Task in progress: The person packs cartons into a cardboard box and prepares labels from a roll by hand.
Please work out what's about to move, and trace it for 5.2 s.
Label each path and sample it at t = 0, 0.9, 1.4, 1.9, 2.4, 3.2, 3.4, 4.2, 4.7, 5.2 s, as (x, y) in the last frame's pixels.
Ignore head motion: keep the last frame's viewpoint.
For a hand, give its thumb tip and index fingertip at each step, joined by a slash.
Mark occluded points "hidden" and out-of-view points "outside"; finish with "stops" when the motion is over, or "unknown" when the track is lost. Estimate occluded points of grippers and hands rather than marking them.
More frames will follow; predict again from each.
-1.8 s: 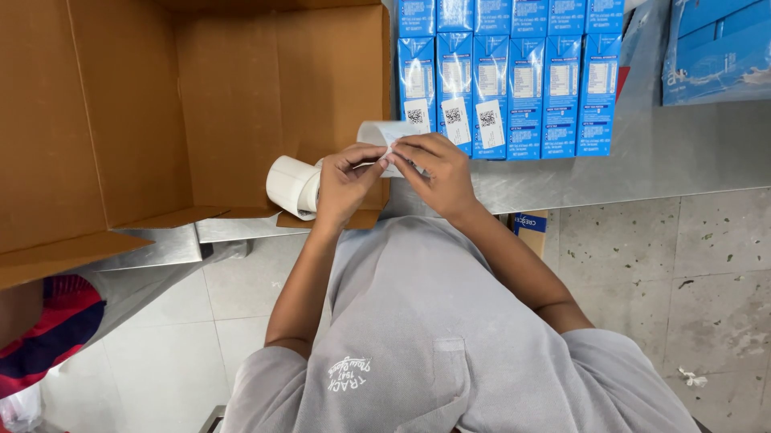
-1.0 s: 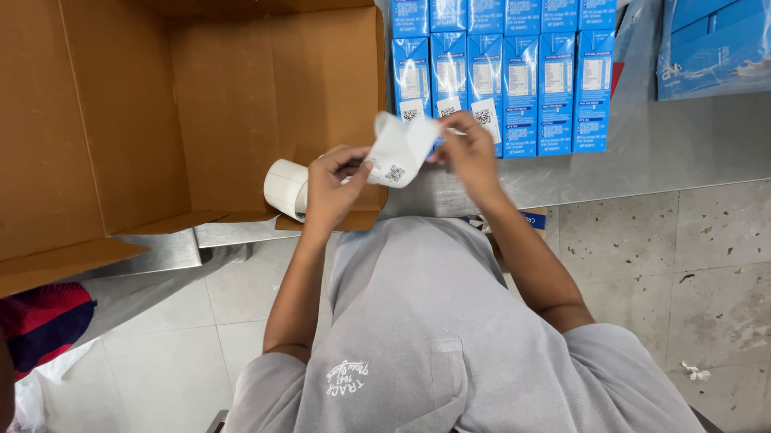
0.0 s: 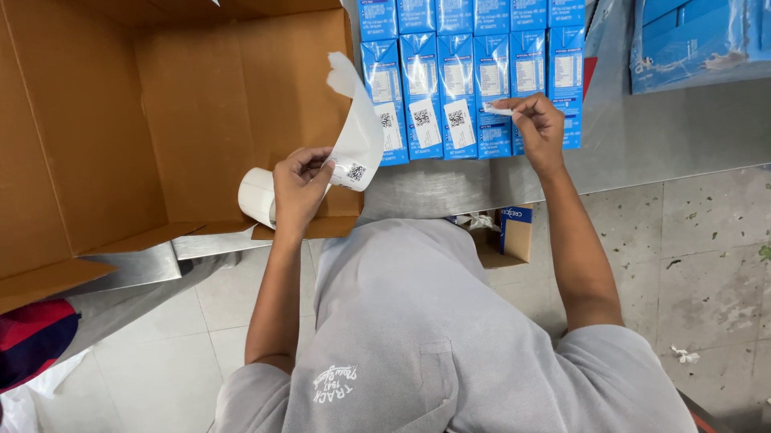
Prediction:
white label roll with backing strip: (260, 196) (262, 193) (263, 192) (262, 192) (274, 198) (275, 193) (276, 194) (269, 189) stops
white QR code label: hidden hidden hidden hidden (384, 152) (366, 165) (368, 167) (556, 89) (538, 101) (532, 106)
left hand: (332, 162)/(333, 149) (335, 159)/(337, 148) (334, 160)/(335, 148) (338, 155)/(336, 142) (369, 169)/(365, 153) (358, 170)/(363, 160) (357, 171)/(365, 162) (344, 165)/(346, 157) (352, 162)/(356, 153) (351, 161)/(355, 152)
right hand: (517, 112)/(517, 113) (516, 115)/(514, 118) (516, 119)/(516, 121) (459, 168)/(462, 165) (401, 141)/(419, 130) (374, 165)/(372, 157) (373, 168)/(375, 162) (585, 91)/(581, 92) (566, 100)/(563, 102) (556, 102)/(553, 106)

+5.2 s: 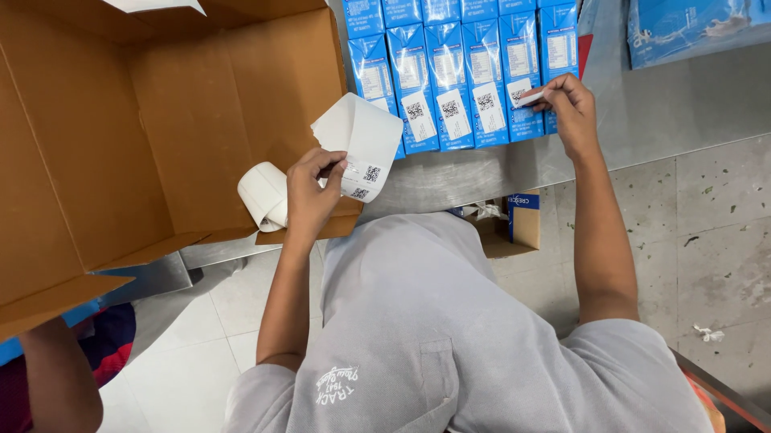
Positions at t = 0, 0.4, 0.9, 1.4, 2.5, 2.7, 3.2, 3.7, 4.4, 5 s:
white label roll with backing strip: (265, 195) (266, 193) (266, 194) (271, 196) (265, 199) (260, 200) (252, 197) stops
white QR code label: hidden hidden hidden (380, 148) (366, 158) (425, 113) (586, 68) (561, 86) (558, 90) (567, 98)
left hand: (343, 163)/(346, 154) (342, 163)/(345, 155) (352, 159)/(355, 152) (358, 170)/(361, 155) (355, 173)/(361, 158) (338, 165)/(340, 154) (331, 166)/(332, 153) (334, 165)/(336, 153) (335, 165)/(336, 153) (323, 145)/(319, 135)
right hand: (549, 88)/(546, 93) (548, 91)/(545, 95) (489, 135)/(489, 136) (391, 148)/(417, 111) (374, 161)/(374, 153) (458, 105)/(453, 106) (609, 75)/(606, 74) (584, 90)/(579, 92) (578, 88)/(575, 91) (429, 162)/(431, 140)

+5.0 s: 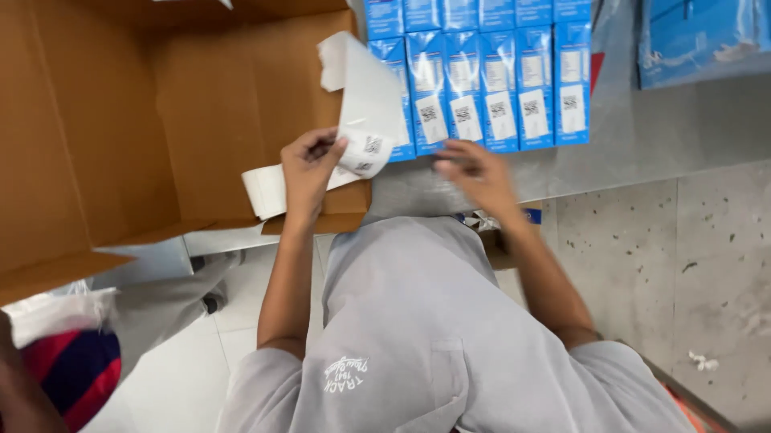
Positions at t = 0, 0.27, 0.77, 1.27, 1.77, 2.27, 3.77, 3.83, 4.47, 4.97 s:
white label roll with backing strip: (266, 190) (262, 196) (258, 197) (261, 199) (259, 200) (252, 206) (251, 191) (251, 191) (272, 179) (276, 183)
white QR code label: hidden (351, 119) (339, 133) (353, 131) (350, 129) (412, 66) (395, 13) (394, 14) (383, 13) (383, 13)
left hand: (343, 143)/(339, 132) (342, 149)/(341, 139) (345, 156)/(343, 140) (350, 157)/(349, 139) (351, 156)/(352, 140) (298, 143)/(269, 110) outside outside (248, 163)/(237, 165) (254, 179)/(244, 179)
right hand: (445, 165)/(448, 144) (370, 118)/(370, 118) (351, 149)/(346, 137) (362, 143)/(357, 135) (361, 147)/(357, 134) (439, 60)/(432, 64) (409, 37)/(409, 32) (411, 39)/(406, 33) (391, 43)/outside (314, 86)/(316, 34)

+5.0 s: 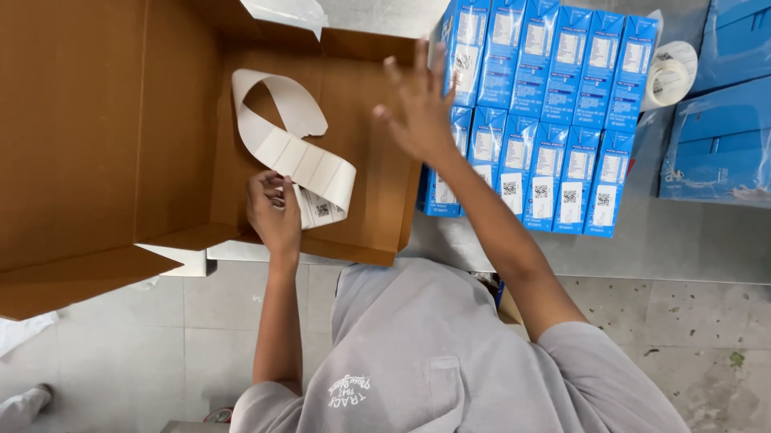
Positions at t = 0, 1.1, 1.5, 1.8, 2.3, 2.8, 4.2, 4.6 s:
white label roll with backing strip: (307, 186) (252, 159) (283, 143) (286, 138) (279, 141) (282, 147) (274, 145) (274, 145)
white QR code label: hidden hidden hidden hidden hidden (381, 143) (478, 119) (495, 75)
left hand: (288, 178)/(277, 174) (329, 154)/(332, 141) (357, 123)/(344, 106) (364, 110)/(358, 104) (384, 130)/(383, 121) (376, 170)/(375, 150) (468, 96)/(470, 109) (497, 56)/(497, 53)
right hand: (375, 109)/(389, 59) (380, 181)/(369, 171) (389, 148)/(404, 128) (389, 175)/(390, 153) (398, 157)/(412, 135) (396, 148)/(416, 125) (493, 141)/(491, 136) (504, 99)/(506, 95)

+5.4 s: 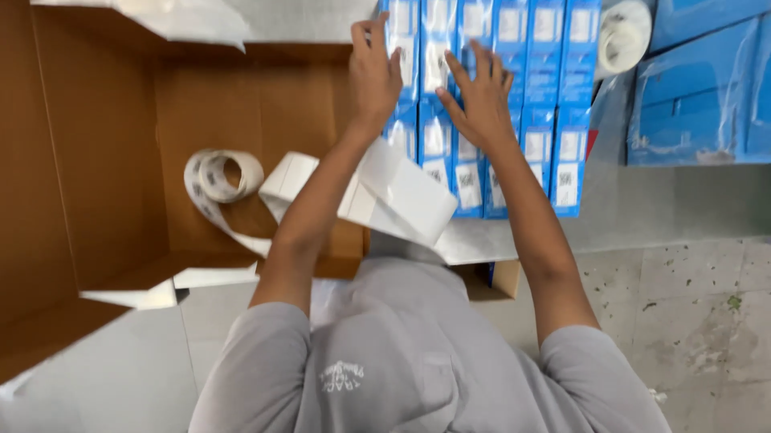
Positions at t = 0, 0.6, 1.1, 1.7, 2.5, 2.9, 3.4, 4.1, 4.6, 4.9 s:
white label roll with backing strip: (225, 176) (233, 174) (240, 194) (243, 196) (242, 201) (246, 198) (242, 203) (241, 201) (240, 200) (244, 180)
white QR code label: hidden hidden (355, 189) (345, 210) (342, 209) (344, 216) (344, 217) (346, 214) (352, 214) (453, 122)
left hand: (395, 51)/(384, 16) (338, 219)/(354, 193) (358, 213)/(357, 203) (352, 229)/(350, 223) (344, 234)/(343, 222) (343, 245)/(336, 233) (340, 243)/(341, 233) (335, 245)/(343, 227) (339, 243)/(346, 227) (278, 213)/(281, 206)
right hand: (439, 93)/(446, 66) (427, 173)/(432, 145) (364, 217)/(364, 205) (364, 226)/(359, 219) (352, 232)/(350, 223) (370, 207)/(369, 203) (354, 238)/(350, 227) (356, 238)/(354, 225) (360, 227)/(357, 221) (478, 126)/(473, 126)

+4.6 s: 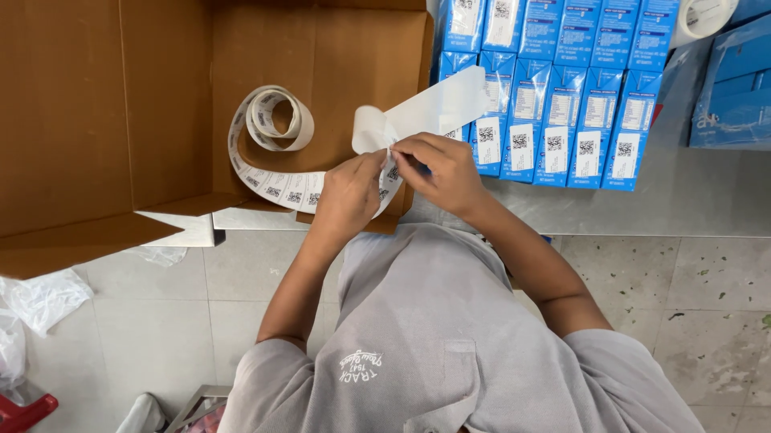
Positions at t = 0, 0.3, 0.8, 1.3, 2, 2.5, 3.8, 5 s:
white label roll with backing strip: (277, 119) (280, 112) (279, 114) (276, 111) (279, 110) (273, 115) (259, 123) (277, 76)
white QR code label: (390, 142) (504, 61) (549, 5) (536, 10) (538, 20) (538, 20) (538, 20) hidden
white QR code label: hidden (329, 153) (346, 139) (347, 140) (354, 139) (376, 145) (450, 85) (564, 20)
left hand: (373, 172)/(382, 154) (312, 141)/(315, 135) (324, 127)/(325, 127) (330, 126)/(330, 131) (334, 125)/(332, 125) (358, 132)/(366, 133) (296, 145)/(272, 112) (562, 4)/outside
right hand: (397, 154)/(395, 148) (532, 66)/(526, 67) (560, 22)/(559, 18) (550, 26)/(548, 24) (521, 58)/outside (382, 129)/(406, 91) (475, 84)/(471, 87) (578, 50)/(576, 38)

